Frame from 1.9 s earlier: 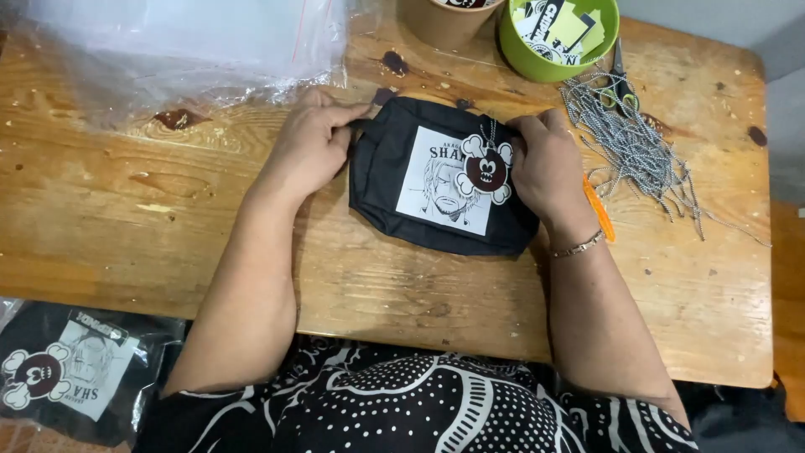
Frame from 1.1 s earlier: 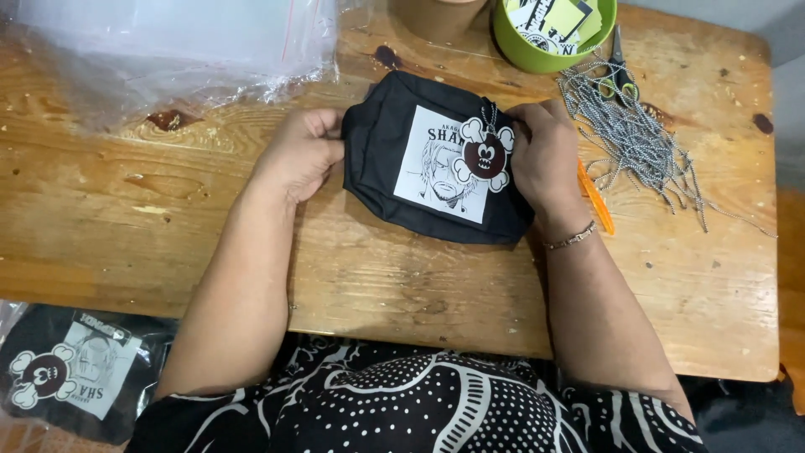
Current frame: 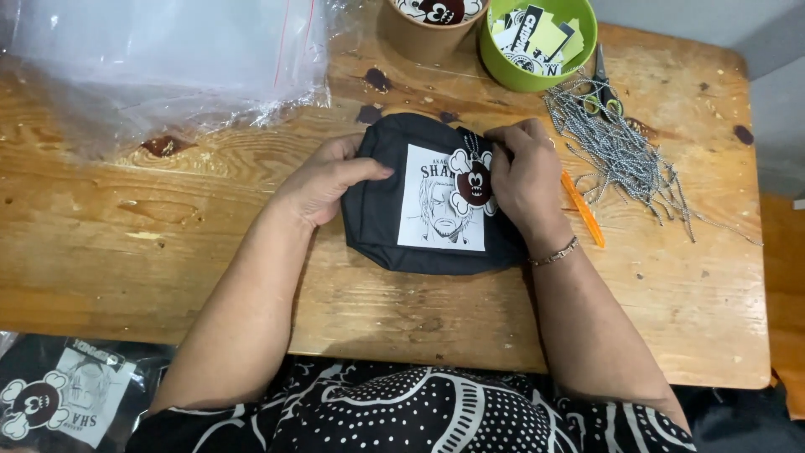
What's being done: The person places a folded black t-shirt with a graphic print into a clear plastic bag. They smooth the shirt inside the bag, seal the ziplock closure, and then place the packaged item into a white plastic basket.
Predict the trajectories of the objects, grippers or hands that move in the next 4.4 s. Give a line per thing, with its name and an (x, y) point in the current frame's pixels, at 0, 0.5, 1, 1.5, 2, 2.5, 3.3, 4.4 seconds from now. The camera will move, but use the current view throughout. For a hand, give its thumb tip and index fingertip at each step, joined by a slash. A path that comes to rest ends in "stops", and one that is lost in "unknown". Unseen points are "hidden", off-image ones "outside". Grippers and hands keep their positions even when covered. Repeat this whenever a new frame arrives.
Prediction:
left hand: (392, 172)/(395, 152) (393, 160)/(378, 127) (418, 154)/(405, 114) (443, 188)/(426, 142) (497, 67)/(511, 68) (521, 34)/(533, 47) (524, 45)/(531, 36) (548, 17)/(545, 4)
right hand: (496, 149)/(487, 135) (494, 143)/(489, 133) (492, 146)/(490, 135) (499, 145)/(502, 130) (536, 120)/(527, 112) (526, 122)/(511, 117) (546, 50)/(548, 33) (563, 12)/outside

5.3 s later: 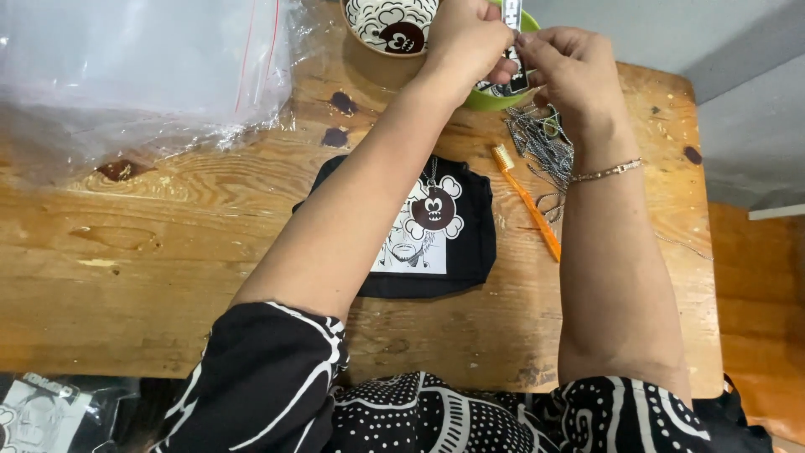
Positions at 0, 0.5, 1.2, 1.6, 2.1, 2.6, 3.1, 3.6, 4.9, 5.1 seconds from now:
black rectangular sticker with white lettering: (514, 44) (456, 152) (412, 260) (410, 273) (409, 272) (411, 275) (420, 284) (420, 288) (410, 274) (408, 265)
left hand: (500, 41)/(505, 37) (426, 148)/(412, 160) (380, 253)/(384, 257) (389, 278)/(389, 263) (397, 288)/(393, 272) (411, 299)/(397, 269) (410, 296)/(406, 267) (400, 301)/(398, 275) (392, 280)/(382, 279) (394, 277)/(392, 265)
right hand: (519, 37)/(513, 56) (485, 156)/(476, 147) (444, 257)/(439, 248) (443, 275)/(439, 263) (438, 274)/(433, 261) (438, 279)/(434, 265) (441, 289)/(437, 275) (443, 291)/(437, 274) (437, 280)/(434, 271) (436, 274)/(434, 265)

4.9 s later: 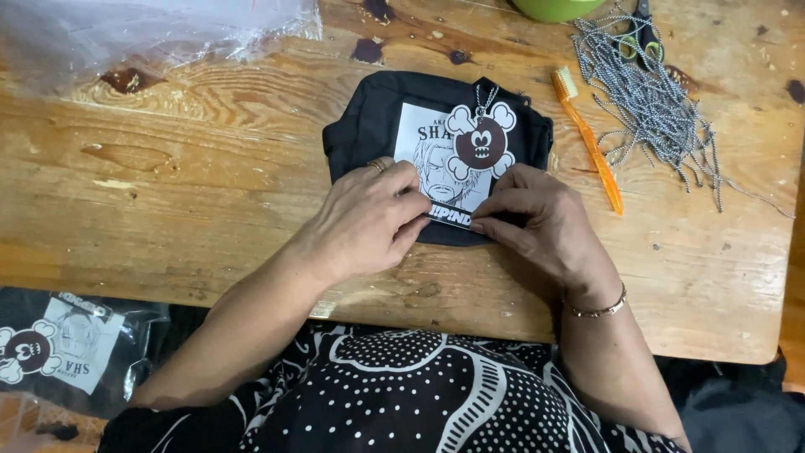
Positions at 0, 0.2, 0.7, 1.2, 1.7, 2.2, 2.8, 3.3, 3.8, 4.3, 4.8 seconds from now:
black rectangular sticker with white lettering: (447, 215) (446, 205) (447, 206) (446, 210) (448, 208) (429, 209) (410, 207) (416, 207) (417, 207) (414, 211) (402, 205)
left hand: (426, 220)/(415, 219) (429, 217)/(428, 204) (436, 224)/(435, 191) (433, 220)/(432, 197) (424, 242)/(429, 188) (392, 240)/(414, 188) (413, 202)/(368, 101) (429, 200)/(383, 108) (418, 186)/(384, 109) (403, 160)/(377, 101) (361, 129)/(330, 112)
right hand: (477, 222)/(475, 212) (476, 216)/(475, 206) (478, 209)/(473, 198) (473, 212)/(472, 200) (523, 140)/(532, 118) (514, 122)/(502, 118) (500, 155)/(492, 145) (512, 154)/(489, 130) (526, 140)/(494, 119) (522, 122)/(510, 113) (505, 133)/(505, 126)

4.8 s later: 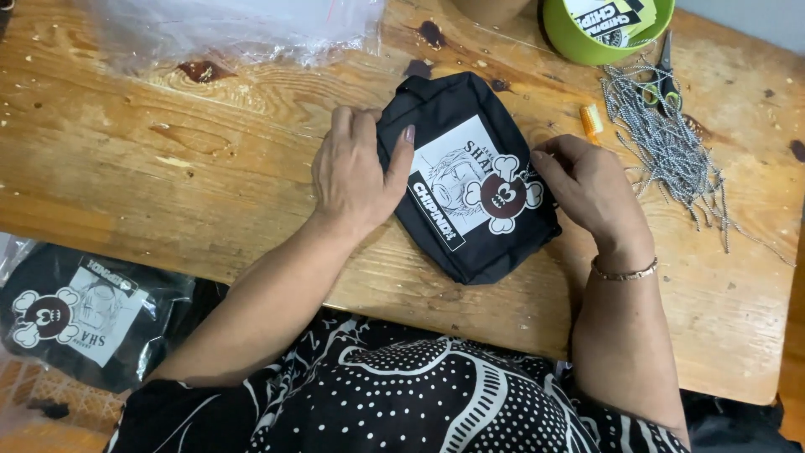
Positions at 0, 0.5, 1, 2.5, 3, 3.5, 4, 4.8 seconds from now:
black fabric pouch with white graphic print and skull tag: (465, 177) (465, 178) (464, 179) (469, 183) (475, 186) (473, 177) (485, 183) (484, 183)
black rectangular sticker with white lettering: (436, 211) (437, 213) (437, 214) (434, 215) (432, 194) (502, 231) stops
left hand: (410, 137)/(381, 120) (433, 158)/(387, 115) (438, 165)/(388, 112) (429, 170)/(397, 112) (443, 179)/(418, 100) (409, 119)/(396, 79) (375, 58)/(331, 28) outside/(325, 17)
right hand: (537, 156)/(536, 151) (510, 205)/(522, 141) (503, 217)/(505, 158) (518, 162)/(541, 127) (531, 161)/(546, 135) (537, 154)/(546, 121) (552, 148)/(549, 117) (548, 148)/(544, 118)

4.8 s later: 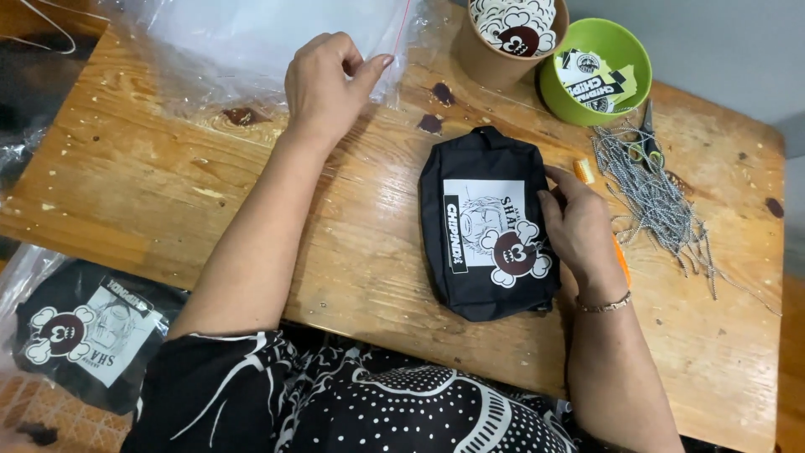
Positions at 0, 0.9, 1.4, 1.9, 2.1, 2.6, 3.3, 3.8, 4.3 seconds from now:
black fabric pouch with white graphic print and skull tag: (487, 224) (513, 253) (523, 252) (523, 251) (523, 248) (523, 239) stops
black rectangular sticker with white lettering: (455, 234) (455, 234) (455, 234) (455, 234) (455, 234) (502, 256) (495, 263) stops
clear plastic ziplock bag: (283, 30) (357, 79) (364, 84) (372, 89) (375, 96) (385, 104) stops
left hand: (387, 57)/(354, 77) (444, 178)/(430, 175) (447, 169)/(441, 171) (450, 167)/(445, 171) (437, 174)/(457, 167) (471, 181)/(451, 195) (490, 208)/(461, 183) (478, 244)/(458, 171) (481, 209)/(456, 180)
right hand: (545, 195)/(541, 169) (567, 208)/(558, 184) (576, 204)/(570, 183) (568, 197)/(572, 172) (575, 200)/(581, 182) (462, 304)/(508, 250) (471, 291)/(488, 264) (475, 292)/(489, 260) (482, 291)/(488, 268)

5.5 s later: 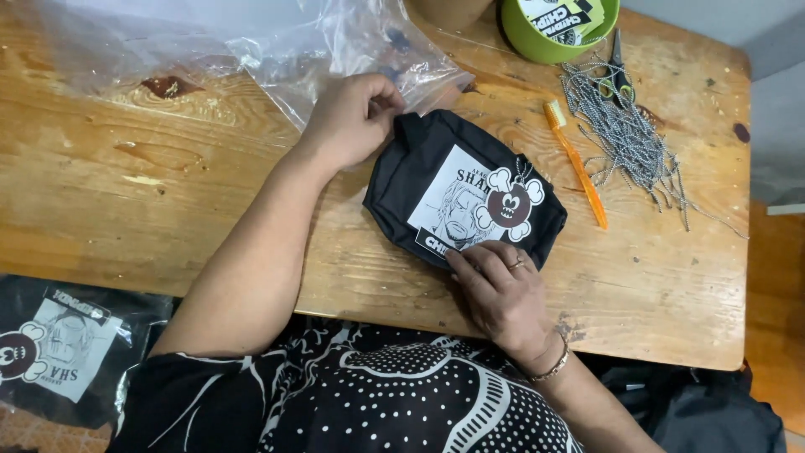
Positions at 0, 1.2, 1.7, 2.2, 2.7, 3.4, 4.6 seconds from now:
black fabric pouch with white graphic print and skull tag: (464, 196) (466, 162) (465, 153) (463, 129) (449, 116) (434, 100) (422, 105)
black rectangular sticker with white lettering: (447, 254) (438, 210) (436, 199) (438, 178) (424, 165) (406, 150) (385, 141)
clear plastic ziplock bag: (330, 38) (355, 41) (347, 36) (335, 34) (317, 39) (305, 46) (299, 40)
left hand: (392, 114)/(402, 113) (413, 137)/(417, 131) (383, 144)/(404, 133) (375, 142)/(401, 105) (374, 156)/(377, 130) (375, 132)/(354, 159) (408, 121)/(390, 113)
right hand: (457, 272)/(450, 252) (436, 229)/(434, 213) (442, 229)/(438, 207) (441, 204)/(440, 185) (432, 185)/(426, 170) (404, 172)/(406, 152) (409, 182)/(397, 161)

